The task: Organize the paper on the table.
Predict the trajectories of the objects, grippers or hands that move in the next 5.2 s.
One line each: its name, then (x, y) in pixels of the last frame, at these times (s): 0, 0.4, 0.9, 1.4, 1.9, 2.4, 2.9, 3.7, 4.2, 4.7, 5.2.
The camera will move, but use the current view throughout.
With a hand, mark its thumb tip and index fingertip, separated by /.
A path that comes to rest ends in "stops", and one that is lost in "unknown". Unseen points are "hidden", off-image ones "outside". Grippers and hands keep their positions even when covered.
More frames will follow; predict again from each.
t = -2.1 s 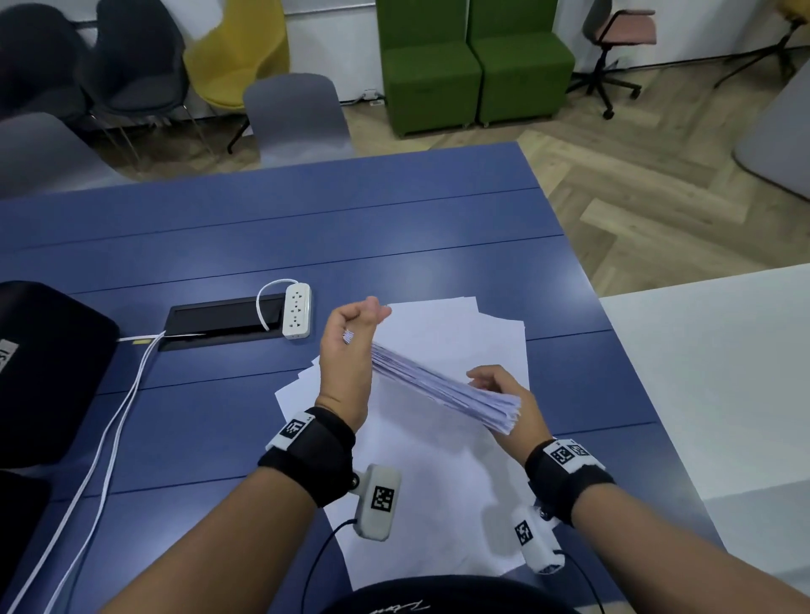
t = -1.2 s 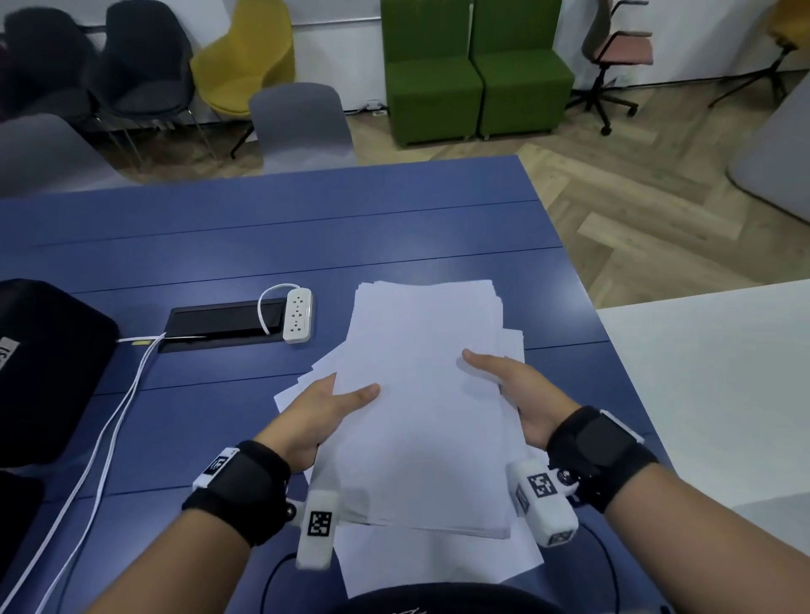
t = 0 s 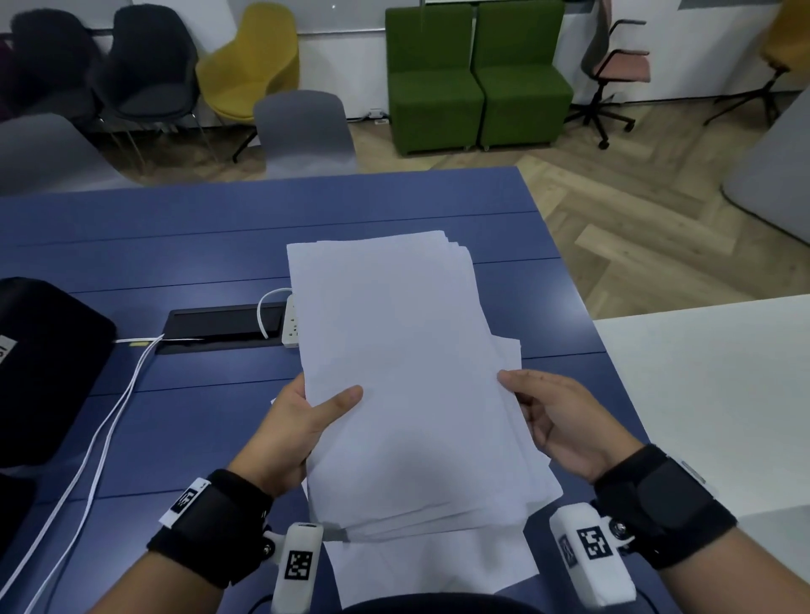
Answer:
stack of white paper: (408, 386) (408, 382) (407, 382) (426, 317) (466, 280) (422, 370) (409, 377) (428, 392) (429, 391) (432, 391) (441, 400)
left hand: (356, 391)/(356, 369) (361, 401)/(364, 370) (360, 402)/(363, 361) (360, 344)/(347, 297) (375, 358)/(374, 328) (313, 354)/(315, 318) (337, 391)/(324, 364) (363, 348)/(335, 339) (365, 331)/(334, 324) (372, 328)/(358, 325) (370, 326)/(368, 340)
right hand: (502, 377)/(488, 386) (503, 372)/(497, 376) (502, 365)/(483, 353) (494, 321)/(475, 300) (504, 328)/(484, 315) (551, 355)/(526, 354) (495, 401)/(491, 381) (494, 432)/(499, 438) (483, 443)/(487, 434) (474, 455)/(481, 434) (494, 442)/(516, 463)

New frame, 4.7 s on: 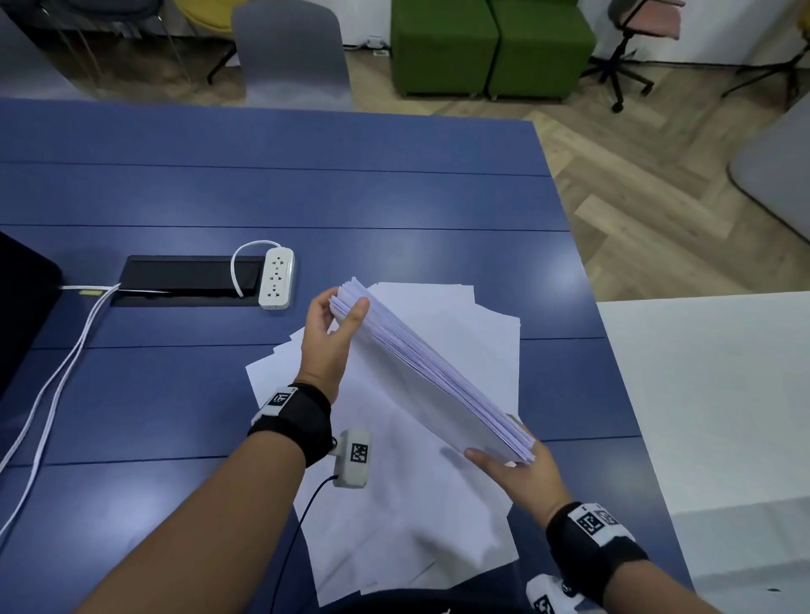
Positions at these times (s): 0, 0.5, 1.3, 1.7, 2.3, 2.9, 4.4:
stack of white paper: (428, 377) (437, 387) (404, 394) (366, 454) (301, 467) (305, 385) (210, 427)
loose white paper sheets: (402, 456) (402, 456) (402, 456) (402, 456) (402, 456) (402, 456) (396, 426)
left hand: (365, 301)/(348, 295) (362, 297)/(358, 312) (289, 388)/(296, 372) (240, 412)/(255, 404) (202, 317)/(209, 285) (259, 442)/(263, 431) (186, 475)/(185, 462)
right hand: (468, 449)/(478, 427) (491, 436)/(515, 462) (494, 385)/(479, 375) (474, 476)/(454, 442) (380, 429)/(361, 392) (386, 375)/(398, 368) (428, 395)/(472, 372)

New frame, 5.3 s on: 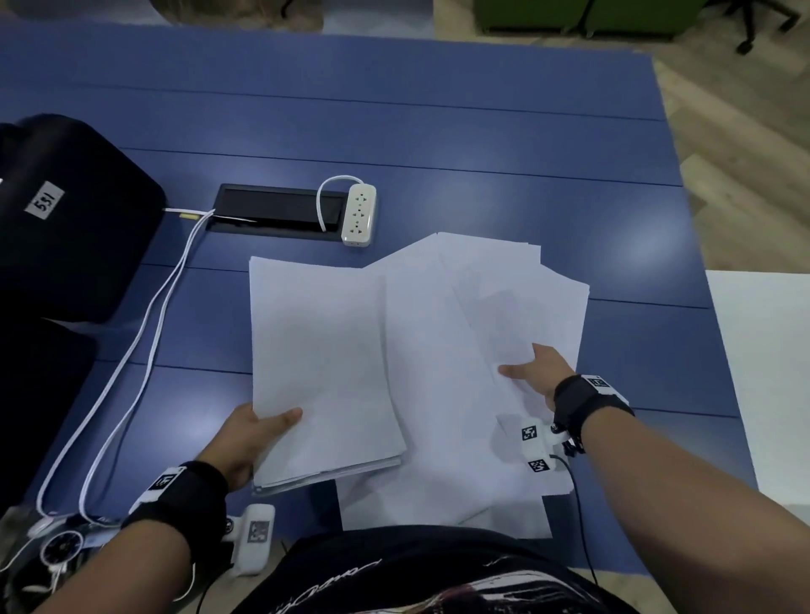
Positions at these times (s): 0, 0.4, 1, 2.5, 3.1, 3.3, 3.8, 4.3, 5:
stack of white paper: (323, 373) (343, 384) (275, 355) (488, 345) (502, 341) (503, 272) (507, 313) (527, 168) (509, 243)
loose white paper sheets: (462, 380) (464, 380) (464, 361) hidden hidden (525, 445) stops
left hand: (299, 412)/(301, 402) (319, 420)/(322, 412) (260, 399)/(261, 395) (401, 344)/(402, 324) (399, 341)/(409, 310) (401, 341)/(408, 297) (420, 311)/(420, 256) (444, 281)/(432, 246) (443, 287)/(429, 299)
right hand: (496, 373)/(502, 359) (451, 390)/(461, 372) (515, 361)/(520, 346) (591, 318)/(560, 317) (610, 303)/(573, 294) (633, 300)/(597, 276) (600, 289)/(576, 280) (587, 271)/(589, 259) (557, 311)/(566, 309)

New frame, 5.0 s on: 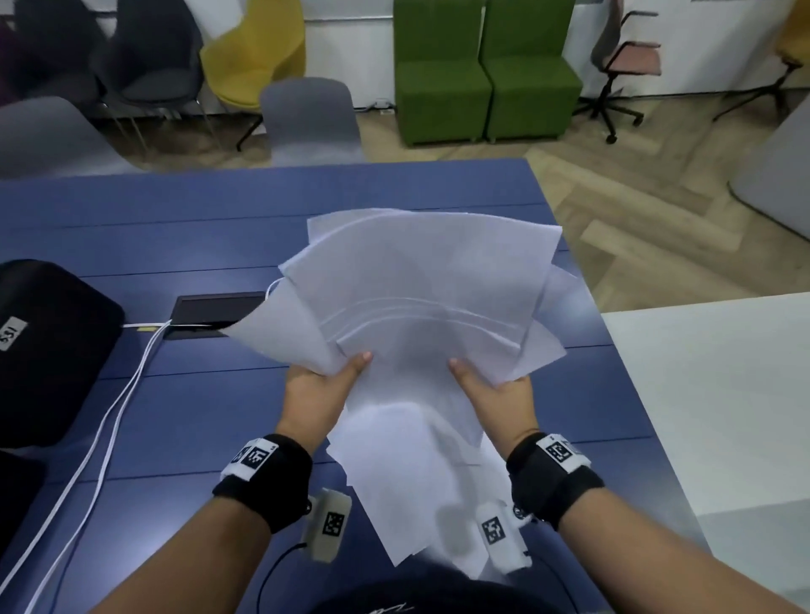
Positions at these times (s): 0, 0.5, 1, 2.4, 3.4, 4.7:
stack of white paper: (411, 317) (420, 332) (412, 340) (416, 353) (413, 343) (414, 363)
left hand: (365, 359)/(354, 370) (369, 357)/(350, 342) (363, 351)/(345, 329) (358, 356)/(353, 334) (353, 349)/(344, 326) (355, 363)/(350, 339)
right hand: (458, 365)/(468, 362) (459, 379)/(470, 360) (456, 377)/(470, 353) (461, 371)/(469, 352) (466, 357)/(471, 336) (465, 363)/(469, 344)

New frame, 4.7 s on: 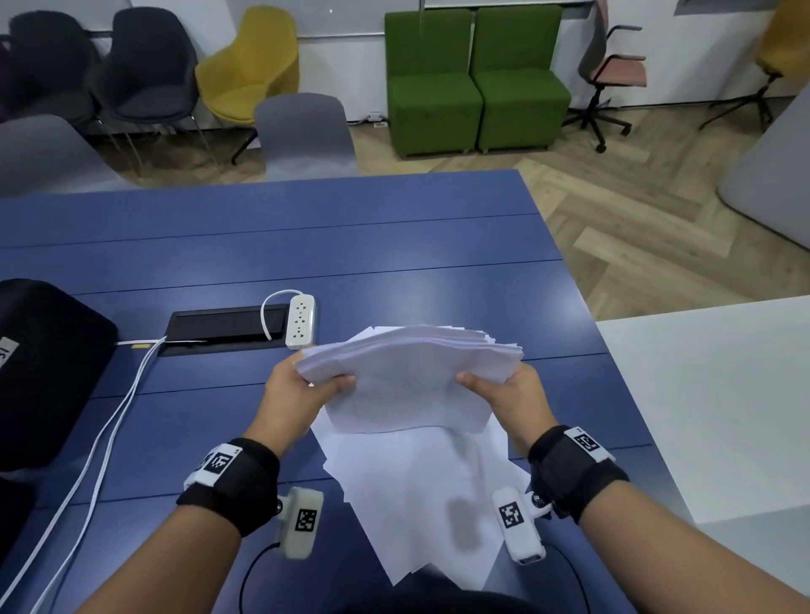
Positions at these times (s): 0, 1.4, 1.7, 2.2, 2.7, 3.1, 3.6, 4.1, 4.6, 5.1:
left hand: (350, 379)/(345, 355) (353, 365)/(347, 344) (354, 374)/(347, 352) (348, 371)/(344, 354) (339, 364)/(333, 339) (363, 378)/(326, 347) (379, 380)/(333, 340) (385, 374)/(342, 341) (377, 373)/(354, 349) (373, 384)/(370, 380)
right hand: (460, 377)/(464, 358) (460, 374)/(461, 354) (460, 377)/(460, 361) (462, 372)/(463, 357) (461, 369)/(463, 352) (457, 388)/(468, 362) (446, 387)/(458, 341) (445, 387)/(457, 343) (443, 377)/(455, 343) (437, 394)/(429, 393)

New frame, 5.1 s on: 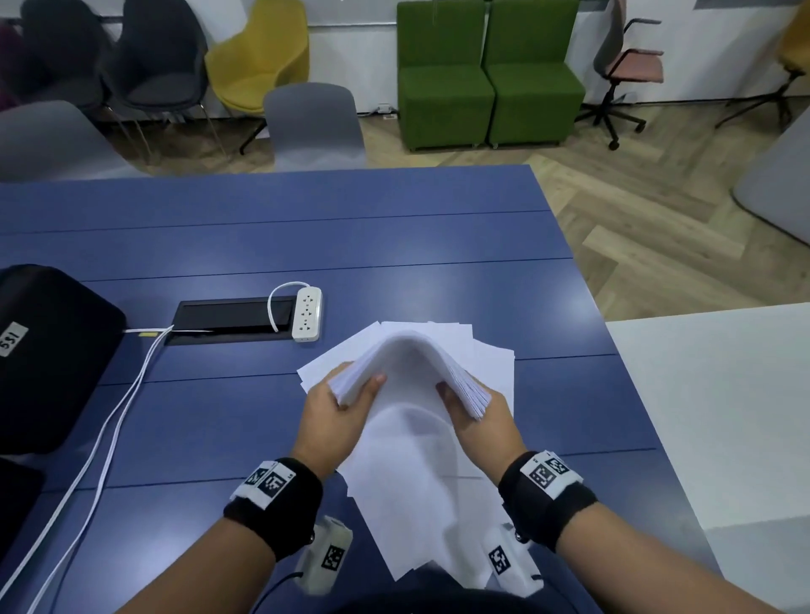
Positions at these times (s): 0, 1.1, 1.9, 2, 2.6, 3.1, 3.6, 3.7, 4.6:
stack of white paper: (410, 370) (407, 371) (404, 328) (406, 266) (406, 285) (344, 275) (216, 315) (197, 344) (207, 393)
loose white paper sheets: (421, 468) (421, 468) (421, 468) (421, 468) (421, 468) (421, 468) (421, 468) (421, 468) (417, 445)
left hand: (381, 379)/(378, 374) (360, 421)/(369, 399) (327, 419)/(340, 387) (315, 415)/(330, 382) (294, 374)/(311, 354) (285, 356)/(314, 347) (205, 371)/(209, 353) (184, 398)/(188, 378) (199, 443)/(204, 426)
right hand: (445, 390)/(437, 390) (460, 342)/(446, 328) (451, 393)/(434, 359) (467, 370)/(450, 335) (467, 369)/(451, 327) (441, 377)/(430, 348) (458, 377)/(471, 384) (458, 413)/(488, 415) (486, 435)/(493, 427)

